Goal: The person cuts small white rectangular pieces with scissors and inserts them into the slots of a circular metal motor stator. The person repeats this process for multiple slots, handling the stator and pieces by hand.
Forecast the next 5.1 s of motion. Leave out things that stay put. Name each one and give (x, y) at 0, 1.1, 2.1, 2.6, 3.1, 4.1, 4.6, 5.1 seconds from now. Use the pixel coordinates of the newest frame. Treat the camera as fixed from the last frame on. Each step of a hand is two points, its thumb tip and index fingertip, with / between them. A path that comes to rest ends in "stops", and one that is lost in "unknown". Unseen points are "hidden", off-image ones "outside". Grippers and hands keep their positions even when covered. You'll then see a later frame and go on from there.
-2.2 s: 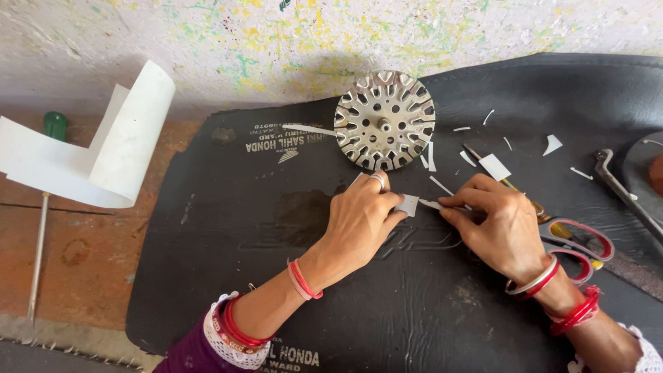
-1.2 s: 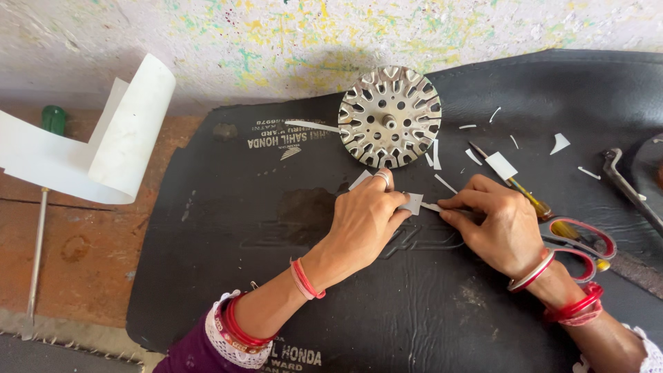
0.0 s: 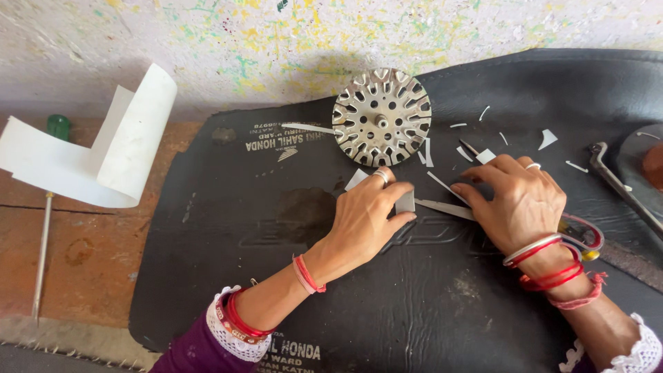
small white paper piece: (405, 202) (418, 209) (424, 215) (424, 210) (423, 210) (412, 199) (403, 202) (406, 203)
grey and red scissors: (501, 223) (515, 227) (515, 227) (515, 227) (515, 227) (502, 226) (507, 216) (498, 226)
left hand: (412, 217)/(408, 188) (422, 218)/(425, 191) (425, 208)/(424, 205) (422, 209)/(416, 209) (421, 206)/(419, 201) (407, 195)/(401, 194) (410, 198)/(388, 189) (407, 217)/(388, 204)
right hand: (457, 187)/(470, 180) (432, 208)/(428, 199) (431, 213)/(432, 208) (429, 214)/(435, 193) (434, 208)/(437, 205) (447, 202)/(457, 189) (457, 194)/(461, 179) (434, 213)/(429, 199)

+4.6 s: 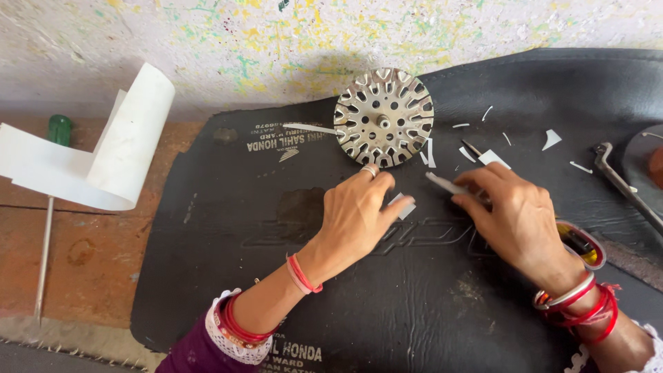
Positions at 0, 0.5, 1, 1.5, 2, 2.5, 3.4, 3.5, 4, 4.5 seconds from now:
grey and red scissors: (508, 219) (498, 229) (501, 228) (498, 226) (503, 225) (498, 225) (512, 218) (511, 217) (515, 207) (515, 210)
left hand: (410, 201)/(388, 192) (407, 220)/(388, 207) (401, 217)/(393, 202) (402, 216)/(391, 207) stops
right hand: (457, 197)/(461, 181) (434, 216)/(429, 202) (442, 215)/(440, 202) (435, 213)/(435, 203) (439, 222)/(436, 212) (437, 212)/(434, 199) (431, 208)/(429, 201) (430, 208)/(426, 202) (433, 208)/(430, 203) (432, 207)/(431, 206)

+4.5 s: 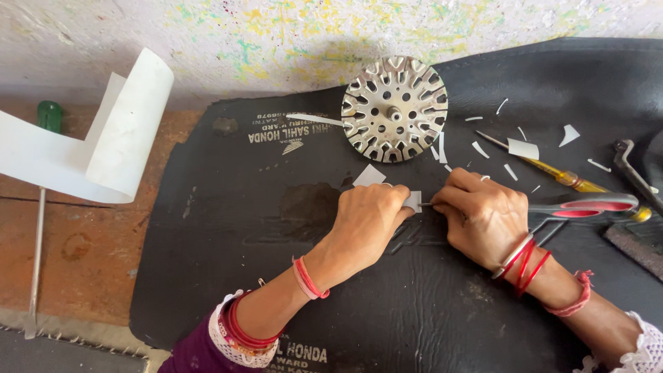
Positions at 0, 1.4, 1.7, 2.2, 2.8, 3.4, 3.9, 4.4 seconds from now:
left hand: (413, 210)/(398, 206) (413, 213)/(398, 204) (414, 211)/(399, 205) (413, 210)/(398, 206) (413, 210)/(396, 207) (413, 211)/(397, 208) (411, 211)/(406, 193) (422, 211)/(414, 201)
right hand: (441, 203)/(440, 202) (444, 194)/(438, 189) (439, 196)/(433, 191) (439, 207)/(431, 200) (440, 212)/(430, 207) (442, 216)/(430, 213) (447, 197)/(442, 179) (435, 210)/(432, 197)

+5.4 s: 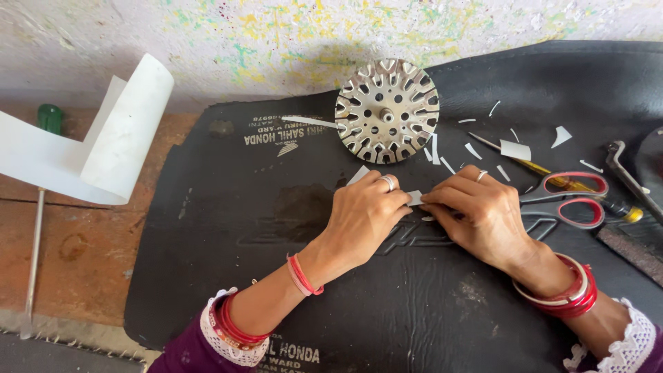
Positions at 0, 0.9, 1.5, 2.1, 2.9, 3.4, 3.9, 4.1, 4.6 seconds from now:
small white paper piece: (414, 198) (413, 197) (414, 197) (407, 197) (416, 178) (416, 188) (411, 197) stops
left hand: (408, 212)/(406, 200) (399, 208)/(402, 202) (400, 202)/(397, 203) (399, 200)/(394, 195) (407, 174)/(411, 168) (408, 190)/(410, 175) (405, 194)/(405, 185) (403, 194)/(400, 180) (392, 195)/(393, 194)
right hand: (432, 208)/(428, 197) (434, 208)/(427, 200) (429, 204)/(425, 195) (410, 204)/(416, 196) (432, 186)/(432, 181) (432, 189)/(434, 173) (422, 196)/(426, 185) (421, 196)/(427, 184) (422, 198)/(426, 190)

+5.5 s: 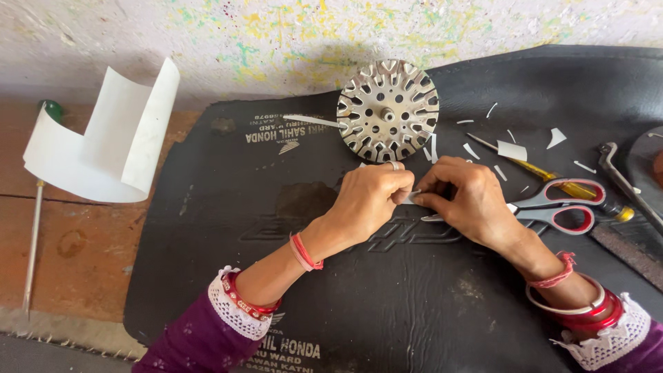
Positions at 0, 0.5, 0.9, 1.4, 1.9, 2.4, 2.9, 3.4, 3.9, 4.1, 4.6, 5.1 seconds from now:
left hand: (397, 192)/(396, 195) (401, 193)/(401, 199) (398, 203)/(398, 205) (406, 208)/(402, 202) (396, 203)/(390, 207) (401, 205)/(397, 203) (410, 203)/(409, 194) (409, 205)/(408, 176) (409, 197)/(408, 185) (411, 192)/(412, 175) (413, 195)/(414, 179) (413, 197)/(414, 184)
right hand: (419, 198)/(427, 189) (427, 196)/(426, 189) (430, 202)/(428, 198) (431, 202)/(422, 193) (427, 203)/(424, 195) (420, 207)/(423, 192) (422, 206)/(425, 190) (426, 203)/(428, 188) (426, 199)/(429, 182) (420, 206)/(426, 167) (424, 202)/(424, 170) (429, 195)/(430, 183)

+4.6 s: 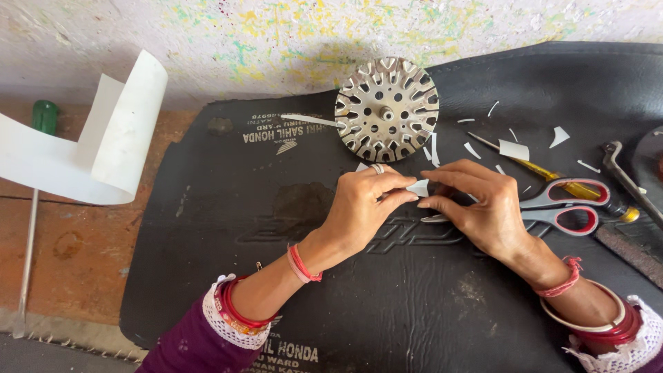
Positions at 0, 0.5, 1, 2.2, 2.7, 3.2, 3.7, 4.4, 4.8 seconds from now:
small white paper piece: (418, 189) (418, 193) (418, 188) (423, 186) (425, 176) (429, 175) (427, 175) (437, 160) (462, 144)
round metal motor stator: (386, 110) (386, 110) (386, 110) (386, 110) (386, 110) (391, 116) (384, 116) (387, 124) (405, 164)
left hand: (413, 197)/(414, 181) (413, 200)/(414, 186) (414, 205)/(416, 180) (415, 191)/(416, 183) (418, 155)/(412, 149) (412, 45)/(416, 72) (394, 66)/(395, 71) (366, 80)/(369, 87) (387, 127)/(395, 128)
right hand: (424, 204)/(425, 172) (429, 197)/(430, 184) (430, 193)/(431, 180) (427, 194)/(424, 178) (436, 179)/(434, 172) (438, 180)/(437, 172) (437, 180)/(435, 172) (447, 165)/(443, 161) (471, 150)/(469, 146)

